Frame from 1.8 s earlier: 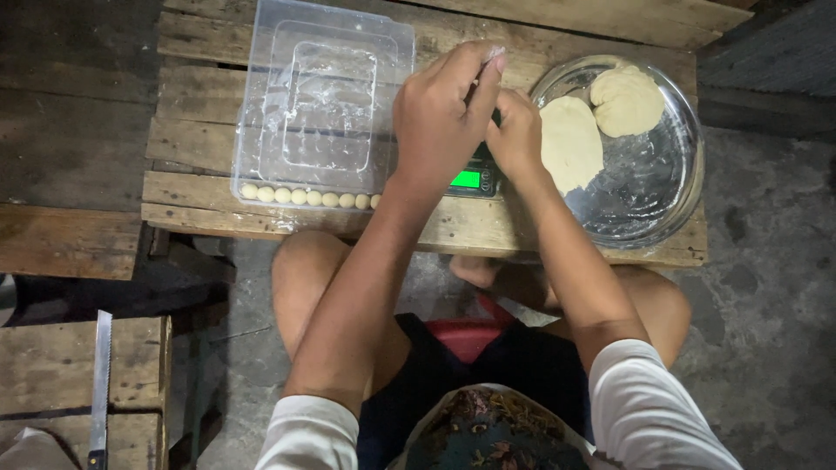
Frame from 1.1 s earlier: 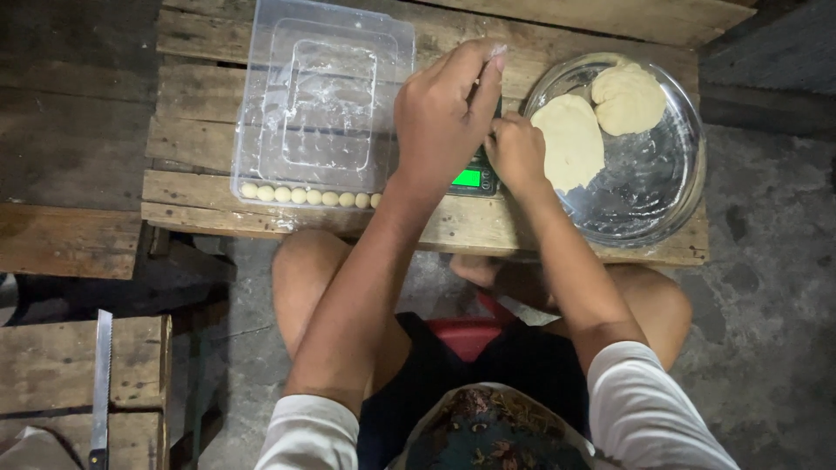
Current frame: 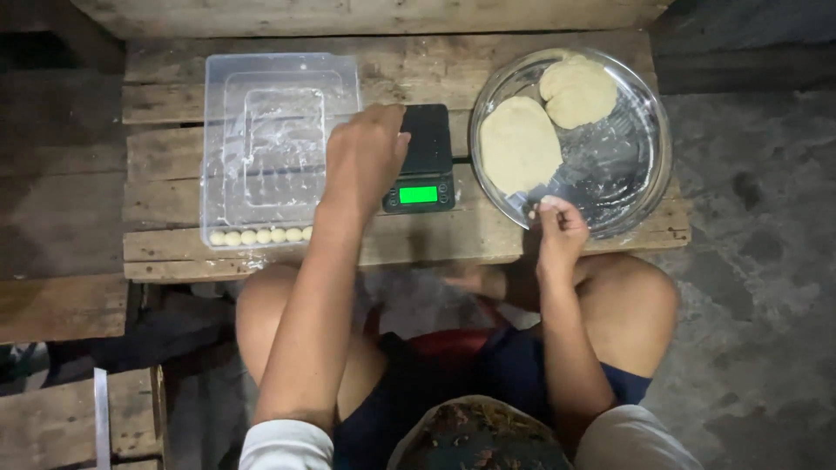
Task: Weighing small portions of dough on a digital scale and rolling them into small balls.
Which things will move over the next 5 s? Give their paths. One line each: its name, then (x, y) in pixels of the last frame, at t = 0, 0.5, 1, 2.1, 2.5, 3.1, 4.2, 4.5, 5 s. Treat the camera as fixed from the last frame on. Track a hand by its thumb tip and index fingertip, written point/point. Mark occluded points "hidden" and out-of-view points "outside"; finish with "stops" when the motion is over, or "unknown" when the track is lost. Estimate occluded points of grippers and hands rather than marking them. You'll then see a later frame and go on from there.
small dough portion: hidden hidden (409, 149) (424, 136) (422, 140) (420, 145) (420, 117) (415, 121) (414, 132)
left hand: (405, 137)/(399, 118) (396, 169)/(407, 130) (402, 158)/(398, 146) (417, 124)/(414, 113) (423, 132)/(420, 119) (415, 141)/(410, 142) (418, 122)/(411, 116) (416, 128)/(415, 116) (415, 135)/(408, 129)
right hand: (545, 204)/(548, 200) (540, 203)/(541, 197) (533, 202)/(534, 197) (531, 202)/(530, 201) (533, 203)/(530, 202) (534, 207)/(532, 207) (433, 227)/(433, 221) (461, 219)/(458, 223) (439, 223)/(439, 220)

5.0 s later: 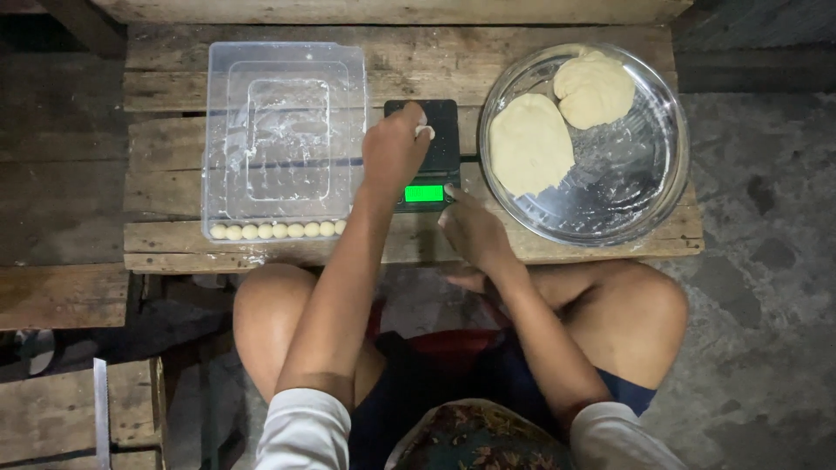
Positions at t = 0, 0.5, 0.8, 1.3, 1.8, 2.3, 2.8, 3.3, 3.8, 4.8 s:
small dough portion: (425, 132) (430, 156) (426, 161) (426, 161) (426, 161) (432, 159) hidden hidden hidden hidden
left hand: (426, 134)/(419, 127) (427, 140)/(419, 139) (428, 128)/(420, 120) (413, 121)/(403, 106) (423, 134)/(415, 127) (433, 171)/(431, 134) (515, 216)/(529, 209) (474, 278)/(508, 255) (434, 321)/(396, 239) (383, 214)/(433, 211)
right hand: (446, 225)/(447, 222) (502, 187)/(495, 188) (554, 170)/(550, 172) (548, 172)/(548, 168) (544, 183)/(546, 186) (584, 172)/(563, 199) (536, 214)/(533, 172) (498, 313)/(531, 211) (412, 377)/(428, 257) (381, 322)/(360, 253)

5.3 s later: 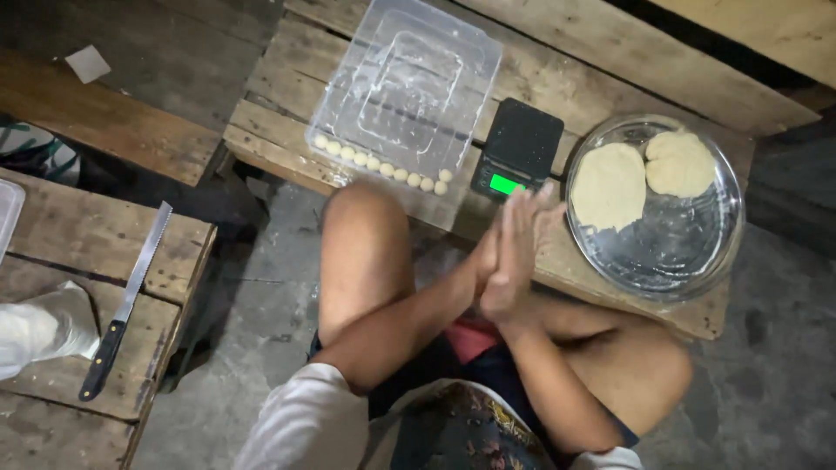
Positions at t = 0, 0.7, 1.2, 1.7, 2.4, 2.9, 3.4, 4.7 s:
left hand: (516, 234)/(528, 188) (535, 214)/(552, 220) (555, 208)/(566, 219) (561, 262)/(566, 252) (550, 260)/(560, 248) (556, 250)/(577, 238) (559, 252)/(570, 250) (448, 149)/(441, 140)
right hand: (509, 260)/(525, 185) (511, 297)/(529, 208) (545, 266)/(589, 216) (556, 244)/(607, 228) (547, 291)/(592, 229) (534, 297)/(587, 248) (540, 275)/(596, 224) (673, 301)/(687, 296)

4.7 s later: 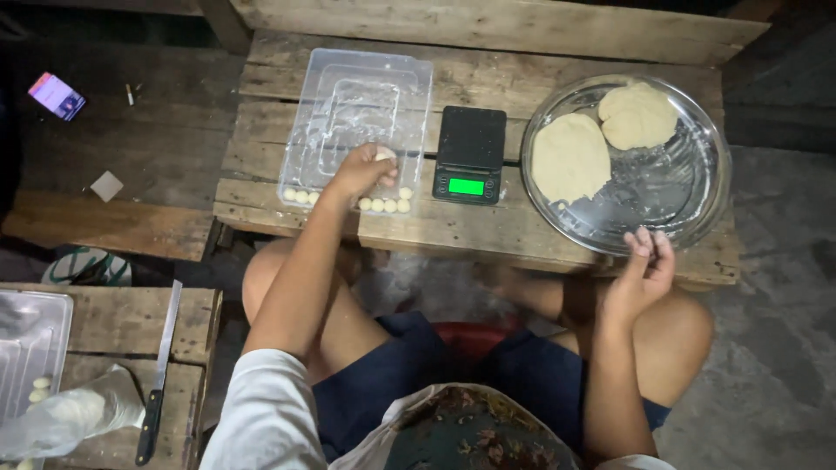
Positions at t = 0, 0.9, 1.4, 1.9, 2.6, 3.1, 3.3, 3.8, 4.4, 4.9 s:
small dough portion: (384, 154) (394, 180) (400, 193) stops
small dough portion: hidden hidden hidden hidden hidden hidden hidden (622, 176) (544, 185) (524, 170)
left hand: (397, 163)/(392, 157) (392, 190)/(393, 187) (446, 207)/(455, 198) (534, 273)/(564, 239) (567, 235)/(568, 228) (566, 226)/(566, 222) (562, 226)/(565, 222) (564, 227)/(566, 226) (539, 180)/(539, 174) (519, 174)/(518, 167)
right hand: (644, 246)/(657, 237) (633, 243)/(639, 231) (585, 213)/(604, 195) (581, 180)/(580, 172) (576, 197)/(579, 187) (575, 200)/(578, 188) (575, 205)/(573, 200) (628, 181)/(667, 155) (554, 190)/(574, 160) (582, 186)/(613, 152)

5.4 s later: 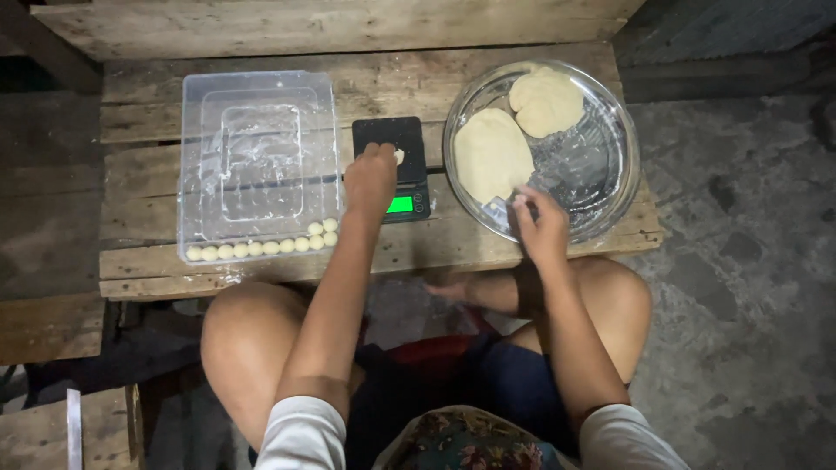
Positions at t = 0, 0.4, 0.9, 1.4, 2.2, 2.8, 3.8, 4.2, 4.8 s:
left hand: (391, 162)/(387, 158) (391, 143)/(379, 110) (353, 176)/(343, 143) (347, 168)/(341, 144) (339, 168)/(336, 148) stops
right hand: (516, 205)/(518, 190) (498, 211)/(497, 202) (497, 202)/(499, 197) (421, 169)/(423, 164) (408, 155)/(414, 147) (496, 212)/(499, 190) (503, 193)/(505, 190) (526, 199)/(535, 180) (526, 193)/(529, 193)

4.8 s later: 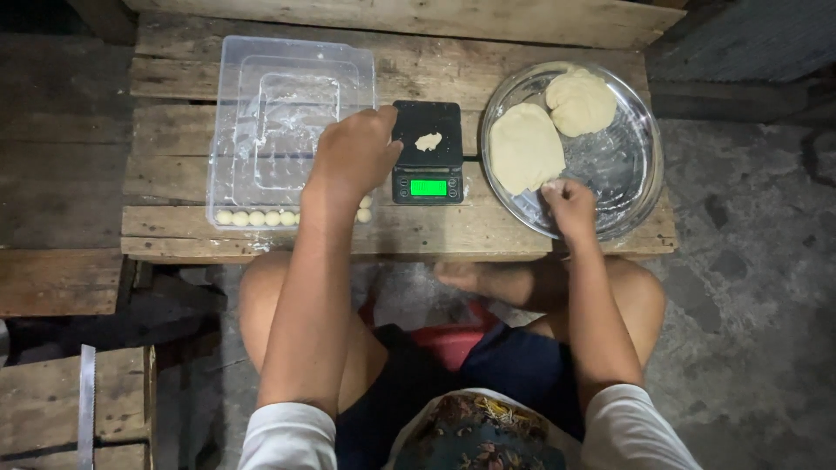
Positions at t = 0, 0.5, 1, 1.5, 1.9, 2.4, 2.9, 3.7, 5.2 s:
left hand: (391, 143)/(386, 124) (393, 146)/(388, 127) (396, 144)/(389, 128) (393, 141)/(389, 124) (393, 138)/(392, 123) (386, 143)/(383, 123) (384, 141)/(382, 122) (385, 140)/(377, 122) (449, 281)/(492, 257)
right hand: (548, 188)/(551, 189) (554, 176)/(567, 171) (541, 148)/(559, 131) (440, 145)/(444, 126) (437, 140)/(445, 123) (491, 142)/(493, 133) (541, 191)/(549, 189) (432, 151)/(447, 128) (484, 405)/(485, 306)

